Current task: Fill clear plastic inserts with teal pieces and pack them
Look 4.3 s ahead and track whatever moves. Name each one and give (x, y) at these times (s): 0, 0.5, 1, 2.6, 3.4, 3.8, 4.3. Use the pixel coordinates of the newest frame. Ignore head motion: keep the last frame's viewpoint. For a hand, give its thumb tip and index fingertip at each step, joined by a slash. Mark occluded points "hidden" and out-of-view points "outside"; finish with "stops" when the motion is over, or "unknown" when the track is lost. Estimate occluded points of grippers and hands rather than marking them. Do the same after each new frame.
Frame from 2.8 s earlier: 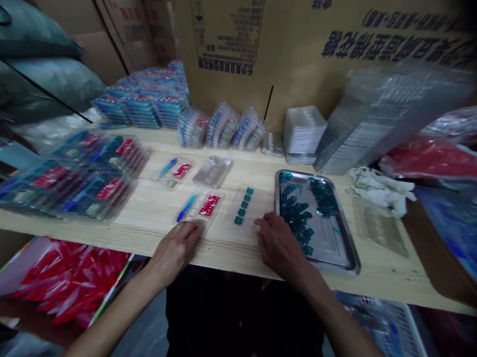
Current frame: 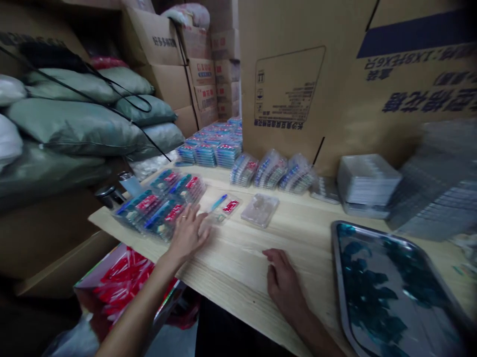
blister tray with blue pen and red pieces: (224, 207) (226, 218) (226, 221) (226, 221) (229, 221) (230, 226) (229, 227)
empty clear plastic insert: (260, 210) (270, 221) (281, 237) (297, 232) (289, 222) (294, 225) (294, 225)
empty clear plastic insert: hidden hidden hidden (290, 238) (263, 248) (265, 248) (268, 250)
left hand: (205, 226)/(204, 214) (227, 246)/(234, 230) (282, 243)/(281, 243) (291, 232)/(285, 236) (225, 233)/(227, 234) (230, 241)/(229, 242) (231, 229)/(228, 227)
right hand: (272, 270)/(261, 253) (282, 249)/(268, 231) (276, 253)/(282, 231) (297, 233)/(293, 215) (273, 234)/(273, 216) (251, 263)/(243, 260) (246, 250)/(234, 239)

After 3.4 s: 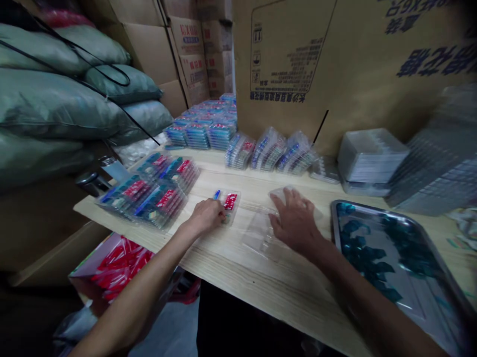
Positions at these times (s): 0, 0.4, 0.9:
left hand: (222, 218)/(224, 219) (228, 226)/(226, 227) (228, 214)/(225, 212)
right hand: (272, 216)/(272, 198) (251, 247)/(242, 244) (244, 233)/(232, 224)

